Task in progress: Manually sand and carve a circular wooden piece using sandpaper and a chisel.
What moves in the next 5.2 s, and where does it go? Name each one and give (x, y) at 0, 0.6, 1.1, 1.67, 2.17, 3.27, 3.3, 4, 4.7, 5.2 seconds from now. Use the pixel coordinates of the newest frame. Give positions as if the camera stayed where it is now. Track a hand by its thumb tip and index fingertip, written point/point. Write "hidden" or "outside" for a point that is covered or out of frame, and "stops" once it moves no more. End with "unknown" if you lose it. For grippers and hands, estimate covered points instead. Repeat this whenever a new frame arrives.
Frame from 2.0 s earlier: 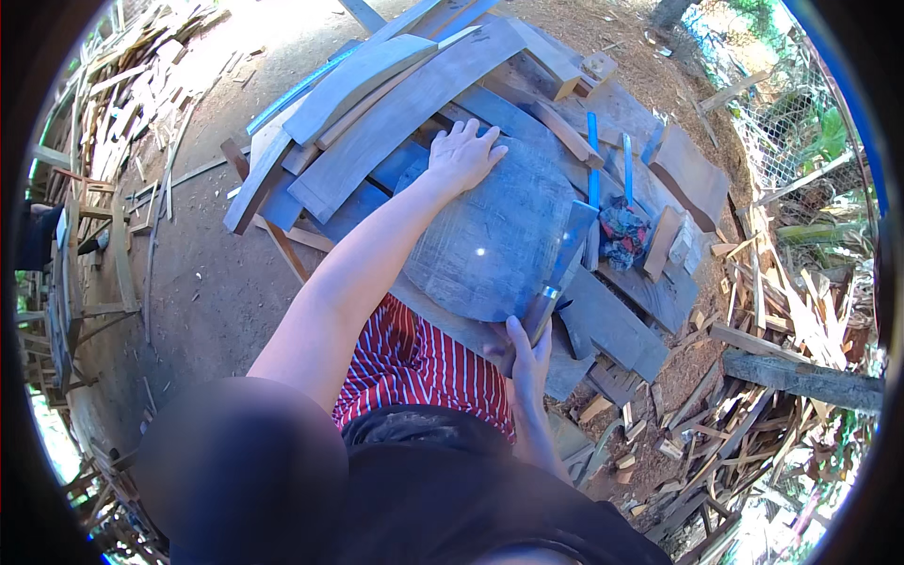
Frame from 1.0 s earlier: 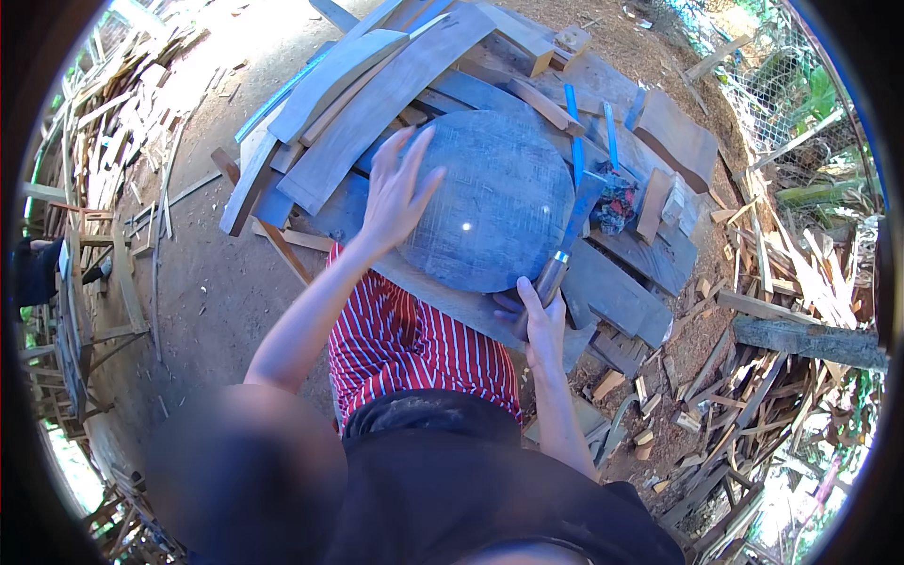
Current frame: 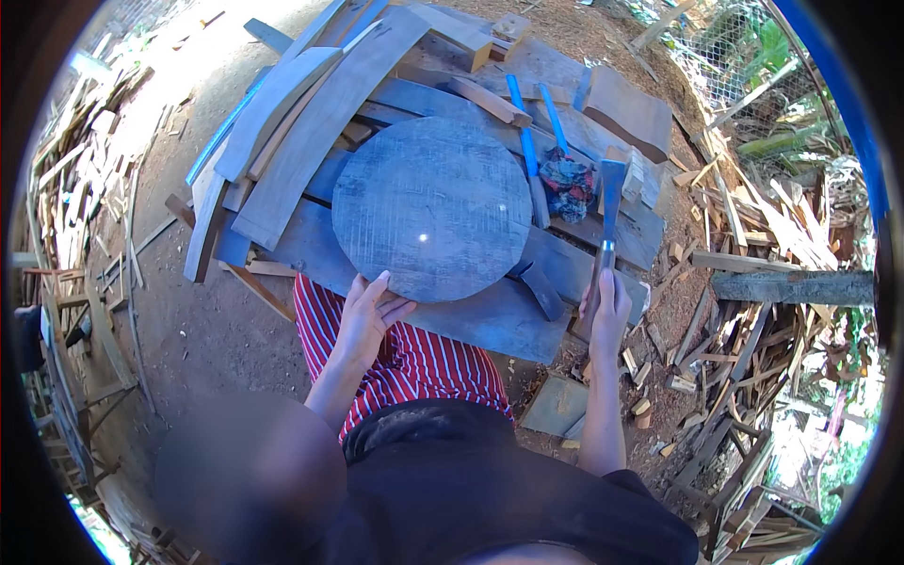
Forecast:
wide chisel with dark wooden handle: (609, 243) (595, 237) (595, 237) (595, 237) (595, 237) (492, 334) (490, 329) (450, 250) (487, 311) (474, 307)
small flat notched wood piece: (637, 177) (640, 172) (469, 340) (466, 304) hidden hidden hidden hidden hidden hidden
left hand: (382, 273)/(389, 268) (386, 274)/(394, 269) (376, 261)/(388, 259) (380, 260)/(387, 253) (387, 272)/(385, 260) (538, 347)/(496, 341) (538, 339)/(495, 337) (490, 245)/(472, 248) (520, 304)/(498, 311) (512, 300)/(485, 314)
right hand: (606, 271)/(589, 276) (639, 180)/(640, 185) (523, 360)/(523, 336) (485, 305)/(502, 292) (483, 289)/(493, 285) (515, 360)/(499, 368) (516, 353)/(498, 365) (479, 276)/(469, 296) (507, 322)/(497, 352) (500, 330)/(485, 346)

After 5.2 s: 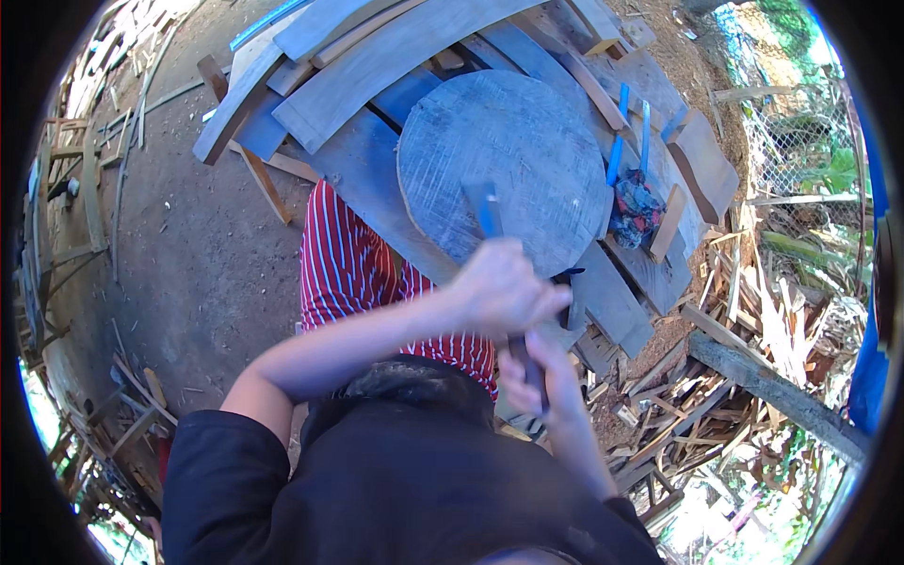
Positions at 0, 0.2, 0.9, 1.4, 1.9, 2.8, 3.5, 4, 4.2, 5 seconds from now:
wide chisel with dark wooden handle: (508, 290) (509, 289) (483, 217) (480, 208) (464, 189) (504, 284) (459, 241) (427, 217) (390, 236) (373, 235)
left hand: (553, 301)/(521, 303) (553, 293)/(517, 298) (530, 216)/(496, 223) (525, 200)/(491, 217) (509, 176)/(490, 185) (563, 283)/(517, 285) (506, 276)/(473, 276) (460, 251)/(429, 236) (428, 274)/(392, 258) (393, 299)/(362, 272)
right hand: (533, 327)/(511, 336) (530, 321)/(506, 328) (504, 245)/(485, 272) (500, 242)/(479, 261) (491, 216)/(472, 249) (525, 315)/(501, 325) (466, 295)/(447, 297) (425, 249)/(394, 252) (388, 274)/(357, 270) (352, 287)/(326, 279)

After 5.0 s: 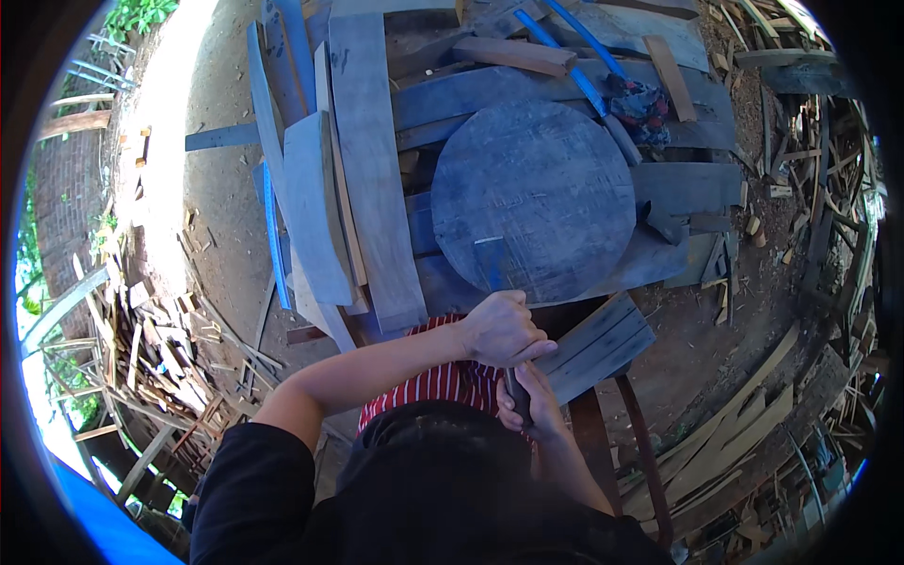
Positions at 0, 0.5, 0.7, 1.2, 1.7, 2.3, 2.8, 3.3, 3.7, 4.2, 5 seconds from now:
wide chisel with dark wooden handle: (507, 335) (490, 271) (492, 300) (510, 346) (528, 328) (539, 346) (539, 346) (541, 343) stops
left hand: (550, 345)/(520, 345) (537, 290)/(508, 288) (539, 324)/(507, 315) (545, 389)/(519, 364) (570, 361)/(537, 339) (585, 374)/(547, 361) (583, 383)/(545, 361) (584, 377)/(549, 352) (582, 377)/(553, 355) (590, 366)/(554, 348) (579, 379)/(554, 356)
right hand: (523, 361)/(506, 369) (507, 310)/(490, 315) (507, 338)/(489, 339) (513, 387)/(499, 385) (536, 362)/(518, 358) (546, 382)/(524, 376) (543, 383)/(521, 380) (546, 377)/(526, 371) (549, 378)/(530, 369) (552, 373)/(531, 374) (542, 379)/(520, 373)

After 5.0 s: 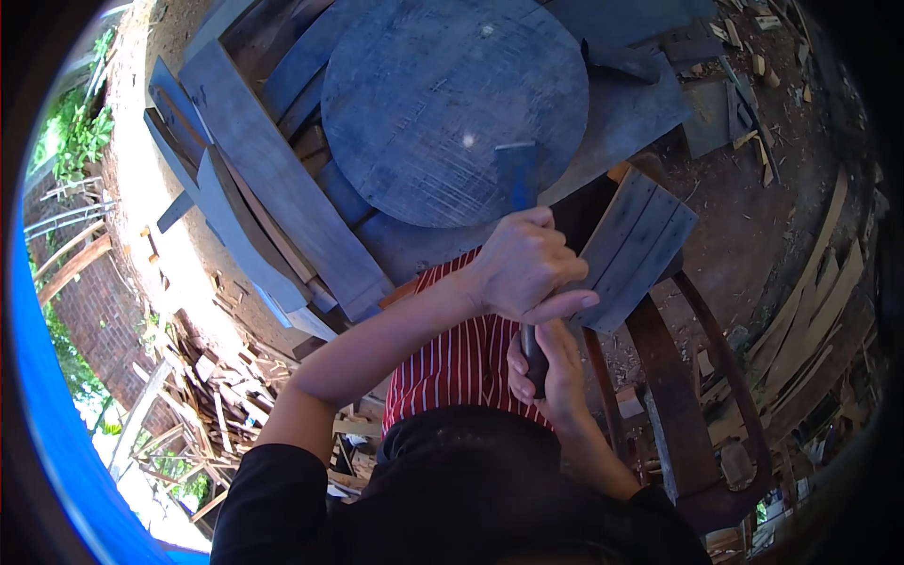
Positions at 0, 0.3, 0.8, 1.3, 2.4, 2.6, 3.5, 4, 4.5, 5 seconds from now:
wide chisel with dark wooden handle: (527, 268) (529, 263) (500, 212) (502, 279) (473, 254) (447, 210) (446, 225) (474, 285) (454, 261) (418, 188)
left hand: (589, 307)/(549, 286) (588, 292)/(547, 272) (569, 227)/(522, 224) (569, 300)/(526, 289) (541, 258)/(497, 253) (506, 213)/(466, 216) (505, 227)/(473, 224) (530, 293)/(498, 281) (511, 274)/(476, 262) (471, 161)/(430, 170)
right hand: (544, 319)/(518, 318) (546, 309)/(522, 303) (526, 259)/(500, 257) (533, 322)/(512, 334) (513, 290)/(493, 305) (490, 254)/(470, 274) (490, 264)/(471, 280) (509, 325)/(486, 324) (490, 297)/(461, 314) (456, 207)/(427, 236)

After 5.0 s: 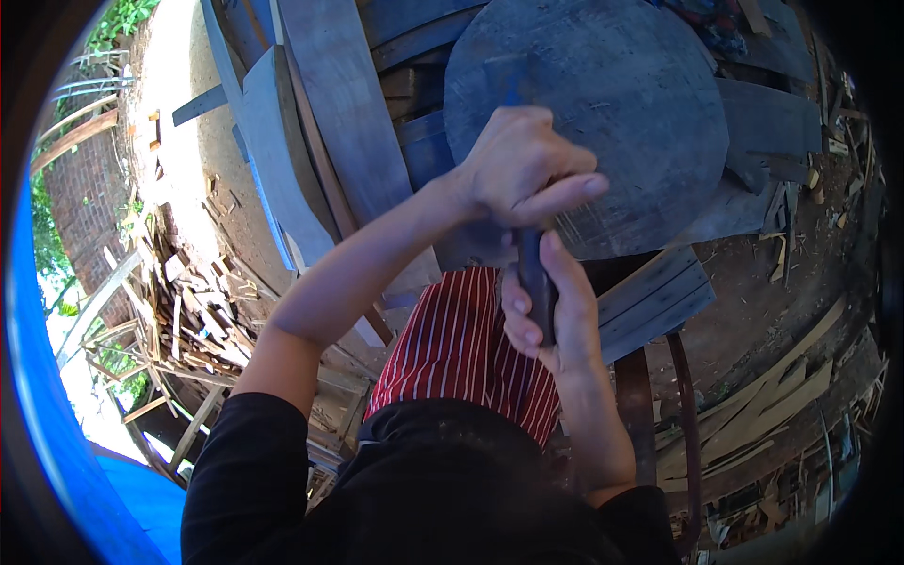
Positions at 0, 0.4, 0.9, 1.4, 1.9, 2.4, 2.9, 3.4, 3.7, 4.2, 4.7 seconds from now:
wide chisel with dark wooden handle: (524, 195) (533, 177) (521, 220) (510, 171) (496, 177) (499, 178) (521, 176) (540, 219) (541, 233) (551, 219) (559, 234)
left hand: (595, 197)/(542, 181) (612, 193)/(557, 178) (595, 253)/(541, 228) (577, 174)/(528, 167) (560, 177)/(513, 171) (573, 182)/(519, 180) (592, 175)/(537, 166) (622, 228)/(566, 210) (612, 262)/(558, 240) (633, 236)/(576, 216) (638, 254)/(582, 229)
right hand: (558, 232)/(510, 245) (574, 219)/(520, 227) (550, 270)/(507, 277) (541, 215)/(496, 225) (525, 220)/(480, 235) (530, 224)/(483, 233) (549, 219)/(495, 219) (570, 263)/(522, 257) (562, 287)/(515, 278) (577, 264)/(530, 252) (579, 277)/(534, 263)

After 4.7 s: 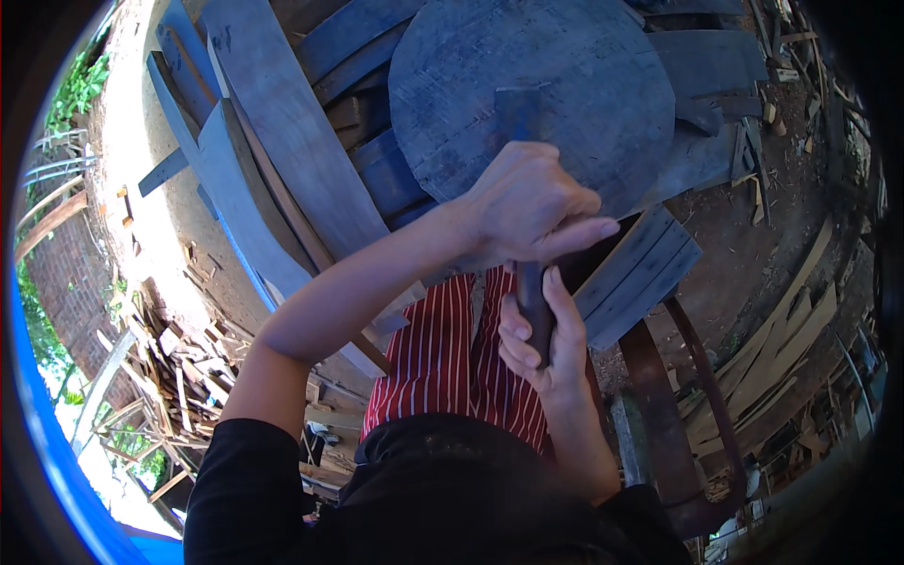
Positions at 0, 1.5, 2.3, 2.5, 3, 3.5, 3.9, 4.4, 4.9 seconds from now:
wide chisel with dark wooden handle: (528, 223) (544, 233) (581, 208) (565, 273) (571, 271) (594, 256) (625, 244) (635, 211) (577, 261)
left hand: (610, 223)/(550, 213) (617, 267)/(562, 243) (648, 258)/(601, 233) (640, 304)/(591, 279) (649, 303)/(593, 277) (667, 284)/(614, 262) (720, 129)/(701, 109) (612, 26)/(600, 4) (628, 261)/(636, 220)
right hand: (559, 262)/(511, 258) (561, 282)/(513, 284) (580, 282)/(529, 284) (576, 316)/(526, 319) (586, 315)/(537, 322) (606, 294)/(559, 297) (607, 286)/(579, 277) (601, 238)/(596, 225) (595, 315)/(567, 312)

